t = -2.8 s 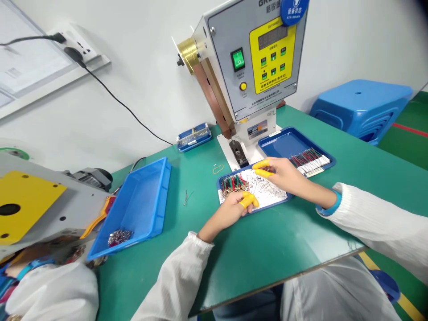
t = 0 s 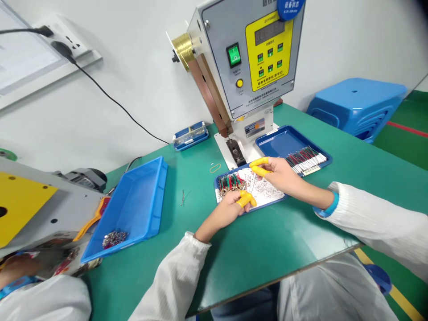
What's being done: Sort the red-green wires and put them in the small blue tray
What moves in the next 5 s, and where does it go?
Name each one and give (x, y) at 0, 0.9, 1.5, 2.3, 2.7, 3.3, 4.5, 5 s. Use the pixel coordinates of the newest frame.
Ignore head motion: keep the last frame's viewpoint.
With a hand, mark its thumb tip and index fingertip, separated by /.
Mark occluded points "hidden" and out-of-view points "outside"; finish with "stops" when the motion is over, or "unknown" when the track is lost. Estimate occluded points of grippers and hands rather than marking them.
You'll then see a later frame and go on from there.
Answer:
right hand: (253, 171)/(251, 169) (252, 169)/(255, 165) (253, 168)/(254, 164) (251, 173)/(252, 170) (251, 172)/(252, 170) (259, 162)/(253, 161) (254, 176)/(248, 175) (259, 174)/(248, 172)

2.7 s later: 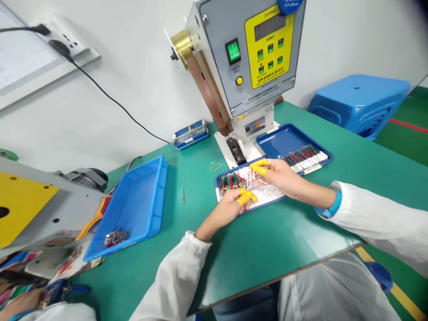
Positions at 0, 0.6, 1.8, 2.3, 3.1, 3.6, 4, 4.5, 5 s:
right hand: (251, 170)/(252, 169) (259, 161)/(253, 160) (254, 175)/(249, 173) (260, 172)/(248, 171) (261, 174)/(248, 171) (258, 172)/(249, 173) (259, 173)/(249, 173) (263, 175)/(250, 174) (264, 175)/(252, 175)

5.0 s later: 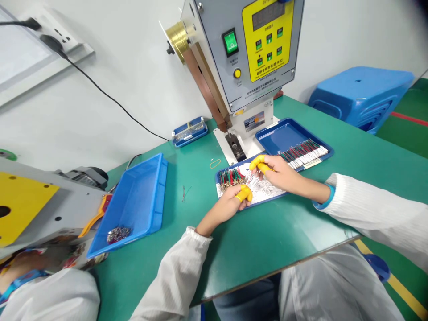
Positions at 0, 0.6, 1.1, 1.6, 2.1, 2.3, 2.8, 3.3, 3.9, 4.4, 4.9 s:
bunch of thin white wires: (254, 181) (254, 181) (251, 182) (249, 183) (248, 184) (248, 183) (249, 185) (250, 187) stops
left hand: (250, 192)/(250, 202) (251, 190)/(251, 201) (249, 188)/(247, 201) (248, 186)/(248, 200) (248, 182)/(247, 195) (247, 182)/(248, 196) (249, 185)/(247, 197) (253, 189)/(247, 197) (250, 192)/(248, 204) (249, 197)/(248, 202) (244, 195)/(248, 203)
right hand: (263, 171)/(251, 170) (259, 171)/(245, 166) (254, 181)/(238, 165) (256, 187)/(237, 168) (255, 192)/(236, 172) (255, 189)/(237, 169) (252, 195)/(235, 175) (254, 192)/(235, 175) (259, 191)/(235, 177) (260, 190)/(237, 180) (259, 191)/(237, 184)

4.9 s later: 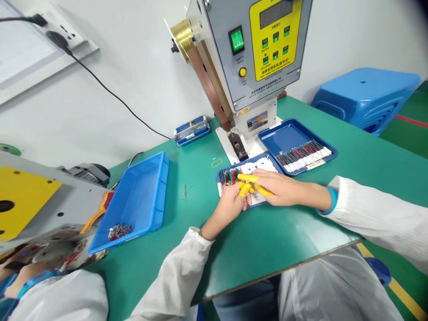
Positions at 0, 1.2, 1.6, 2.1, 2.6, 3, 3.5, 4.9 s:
red-green wire: hidden (245, 171) (273, 148) (286, 153) (285, 154) (286, 155) (283, 156) (282, 161)
left hand: (246, 195)/(250, 203) (254, 190)/(256, 197) (256, 190)/(258, 188) stops
right hand: (261, 191)/(239, 183) (249, 180)/(246, 171) (265, 153)/(263, 146) (286, 157)/(283, 149) (290, 159)/(283, 150) (293, 158)/(284, 151) (282, 155)/(275, 150) (289, 169)/(278, 162)

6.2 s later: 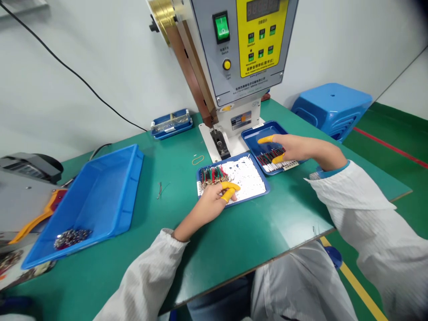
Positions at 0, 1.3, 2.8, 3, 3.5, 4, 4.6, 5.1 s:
bunch of thin white wires: (235, 192) (240, 192) hidden hidden (239, 185) (241, 186) (235, 190) (232, 193)
left hand: (234, 193)/(239, 189) (228, 202)/(236, 202) (238, 211)/(239, 208) (237, 209)/(241, 205) (233, 200)/(239, 202) (235, 199)/(240, 200) (232, 190)/(234, 201) (229, 196)/(228, 206)
right hand: (273, 162)/(257, 144) (239, 185)/(220, 179) unknown

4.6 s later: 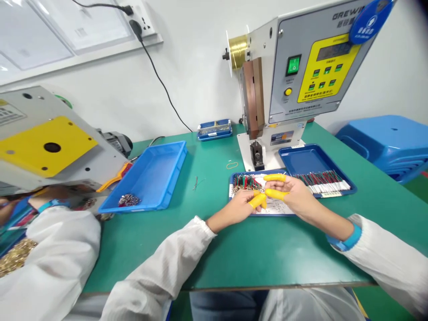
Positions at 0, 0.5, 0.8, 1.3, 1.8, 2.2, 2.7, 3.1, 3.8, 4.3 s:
bunch of thin white wires: (269, 199) (265, 202) (267, 201) (270, 204) (265, 199) (260, 199) (257, 199) (265, 197) (266, 198) (268, 198)
left hand: (266, 199)/(264, 210) (262, 203)/(258, 212) (260, 206)/(261, 214) (261, 204)/(260, 217) (261, 192)/(258, 211) (262, 196)/(254, 206) (263, 191)/(257, 195) (270, 206)/(263, 207) (266, 211)/(257, 219) (265, 204)/(251, 210)
right hand: (267, 194)/(266, 182) (263, 196)/(262, 200) (265, 204)/(266, 210) (273, 201)/(274, 205) (280, 186)/(280, 192) (264, 199)/(262, 201) (260, 207)/(269, 214) (266, 201)/(276, 212) (273, 203)/(283, 212) (276, 189)/(288, 206)

